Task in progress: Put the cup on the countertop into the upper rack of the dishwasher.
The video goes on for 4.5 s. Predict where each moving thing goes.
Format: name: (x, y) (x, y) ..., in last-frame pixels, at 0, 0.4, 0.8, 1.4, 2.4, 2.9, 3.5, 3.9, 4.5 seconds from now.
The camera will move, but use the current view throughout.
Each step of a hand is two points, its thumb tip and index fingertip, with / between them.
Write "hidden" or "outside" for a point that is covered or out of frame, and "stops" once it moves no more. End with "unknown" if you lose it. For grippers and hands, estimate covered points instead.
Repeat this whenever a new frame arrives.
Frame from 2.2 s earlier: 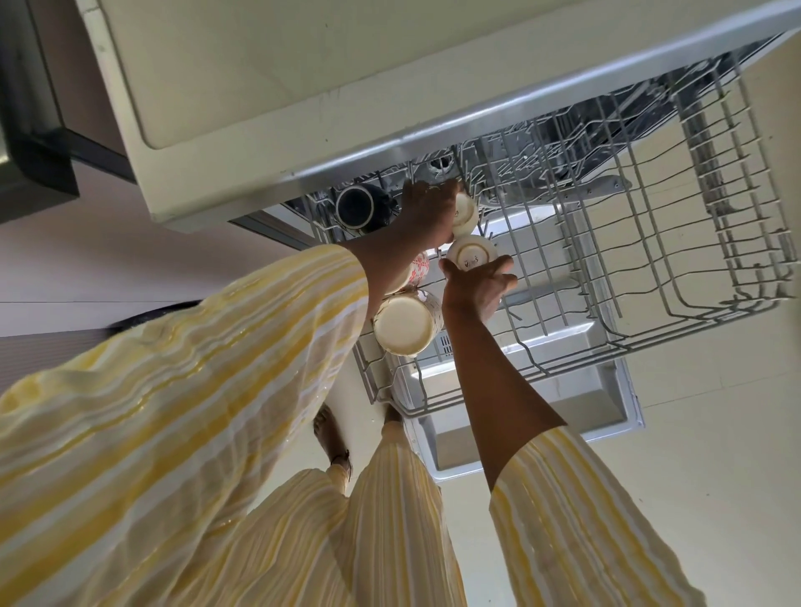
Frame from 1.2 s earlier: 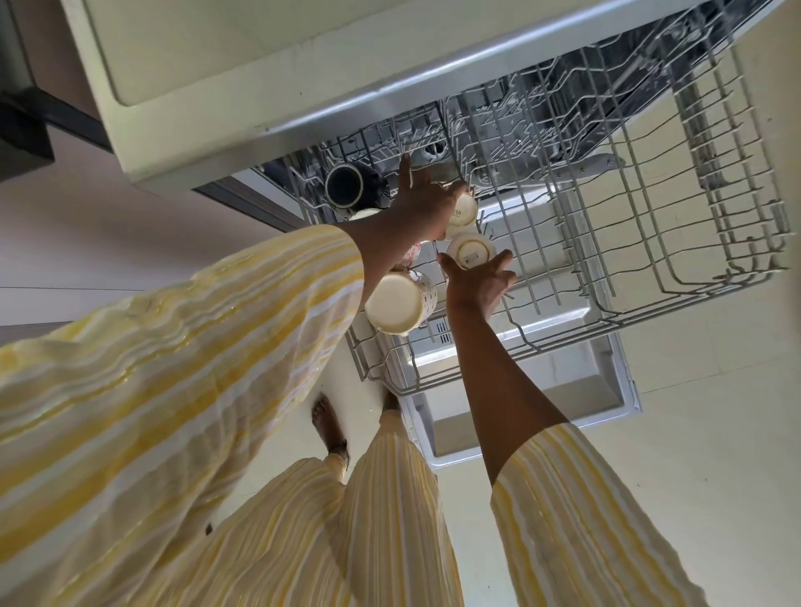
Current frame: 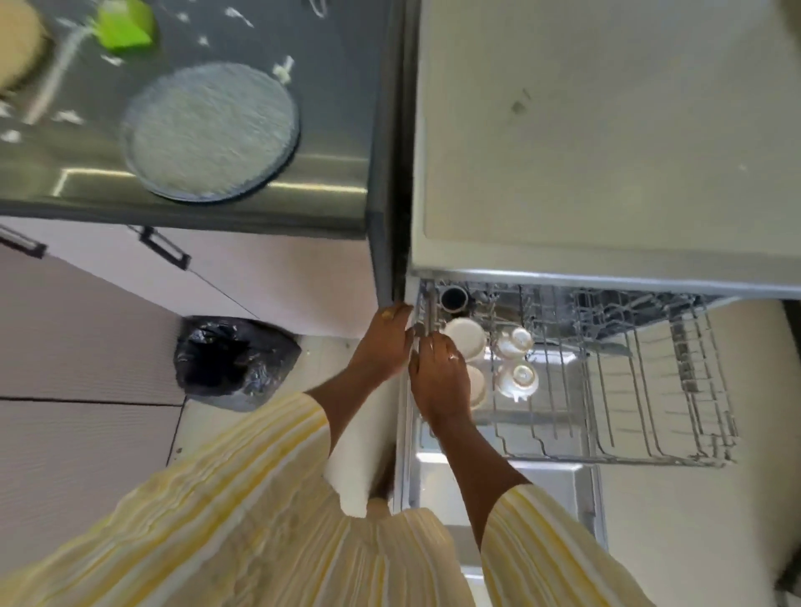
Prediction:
white teacup with pink pattern: hidden outside outside outside outside outside outside outside (223, 311)
white printed cup: hidden outside outside outside outside outside outside outside (268, 328)
left hand: (407, 326)/(410, 309) (258, 303)/(247, 275) (92, 272)/(76, 250) outside outside outside outside outside (238, 326)/(204, 292)
right hand: (418, 360)/(421, 349) (279, 322)/(284, 311) (112, 290)/(104, 268) outside outside outside outside outside (248, 347)/(273, 310)

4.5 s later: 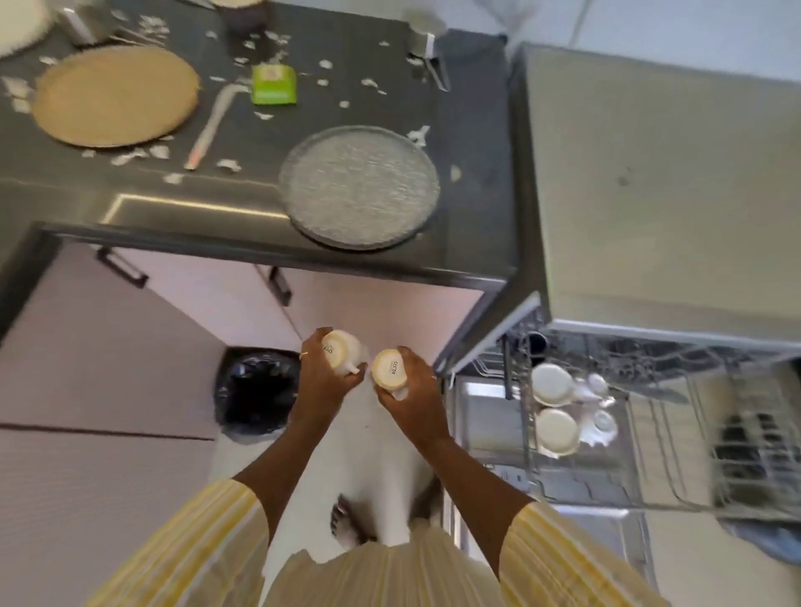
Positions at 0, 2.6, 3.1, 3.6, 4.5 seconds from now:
white teacup with pink pattern: (343, 352) hidden hidden (594, 332) (610, 346)
white printed cup: (390, 370) (600, 347) (598, 350) (595, 354) (609, 371)
right hand: (374, 389)/(397, 352) (589, 355)/(606, 337) unknown

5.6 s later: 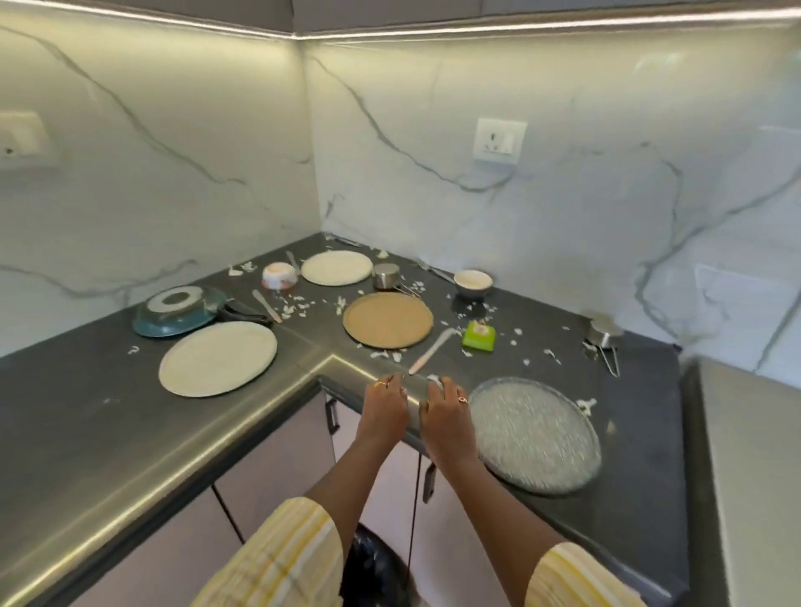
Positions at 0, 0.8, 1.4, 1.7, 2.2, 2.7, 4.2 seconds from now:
white floral bowl: (279, 275) (279, 275) (281, 272) (303, 257) (325, 263) (333, 282) (488, 589)
black-and-white patterned bowl: (472, 284) (472, 284) (472, 284) (472, 281) (471, 282) (430, 269) outside
left hand: (399, 390)/(400, 376) (278, 296)/(272, 292) (296, 280)/(266, 271) (307, 274)/(300, 244) (336, 278)/(317, 249) (346, 297)/(321, 269) outside/(482, 559)
right hand: (427, 412)/(428, 395) (379, 313)/(388, 301) (419, 297)/(432, 291) (447, 291)/(465, 280) (452, 285)/(462, 292) (435, 261)/(427, 276) outside

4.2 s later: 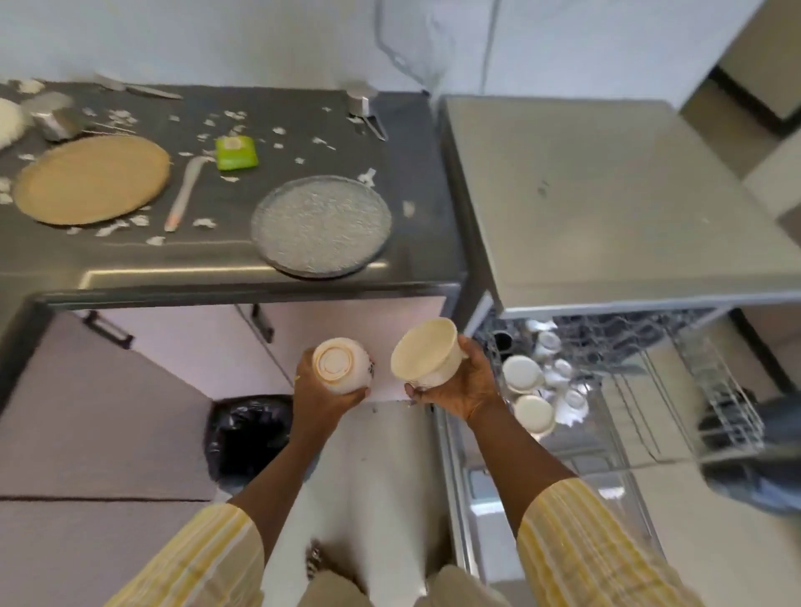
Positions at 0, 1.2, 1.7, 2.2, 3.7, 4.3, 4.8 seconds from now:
white floral bowl: (340, 365) (602, 353) (599, 354) (597, 354) hidden hidden hidden
black-and-white patterned bowl: (427, 354) hidden hidden (605, 396) hidden hidden hidden
left hand: (370, 392)/(327, 350) (603, 378)/(577, 332) unknown

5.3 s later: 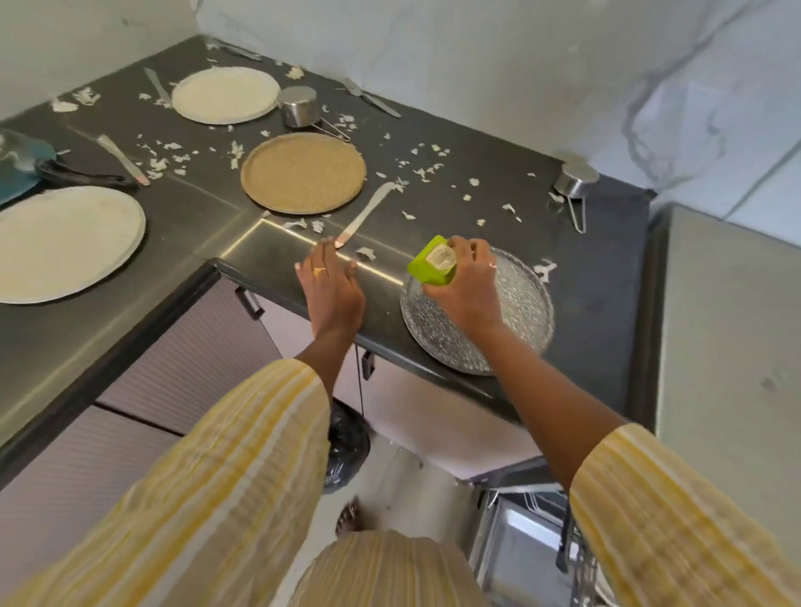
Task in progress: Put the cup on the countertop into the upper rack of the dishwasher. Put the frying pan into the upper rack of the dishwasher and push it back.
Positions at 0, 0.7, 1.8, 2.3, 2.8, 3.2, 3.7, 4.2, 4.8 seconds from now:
small green square dish: (434, 262) (569, 542) hidden hidden (714, 556) stops
left hand: (347, 263)/(328, 242) (502, 497)/(484, 459) unknown
right hand: (424, 285)/(447, 241) (556, 572)/(599, 542) unknown

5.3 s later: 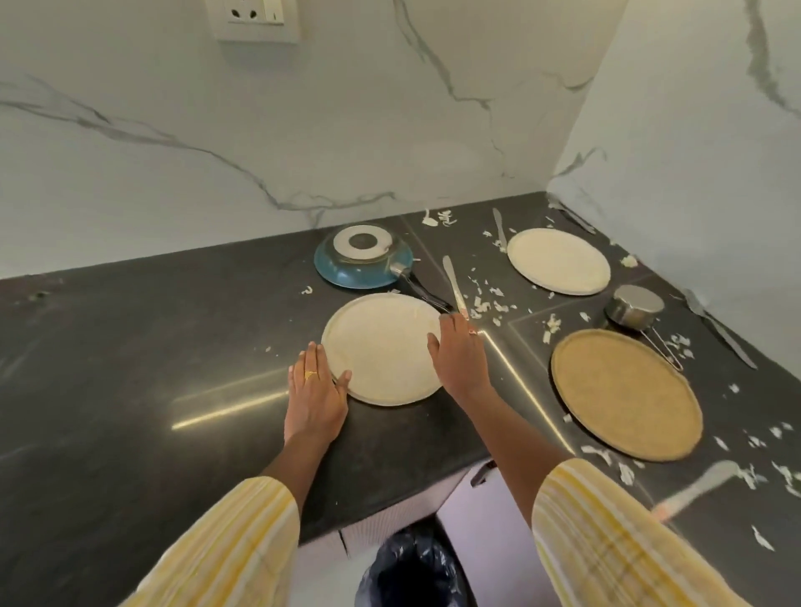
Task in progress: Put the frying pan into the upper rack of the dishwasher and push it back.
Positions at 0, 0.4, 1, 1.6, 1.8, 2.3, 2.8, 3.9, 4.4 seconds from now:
teal frying pan: (363, 257) (363, 255) (359, 206) (471, 253) (449, 316) (445, 558) outside hidden hidden
left hand: (342, 369)/(314, 343) (340, 368)/(314, 344) (340, 369)/(315, 345) (337, 366)/(316, 342) (328, 395)/(312, 365) (303, 584)/(293, 521) outside outside outside
right hand: (431, 334)/(442, 321) (405, 285)/(417, 277) (400, 249)/(406, 257) (490, 325)/(481, 350) (481, 398)/(478, 410) outside outside unknown

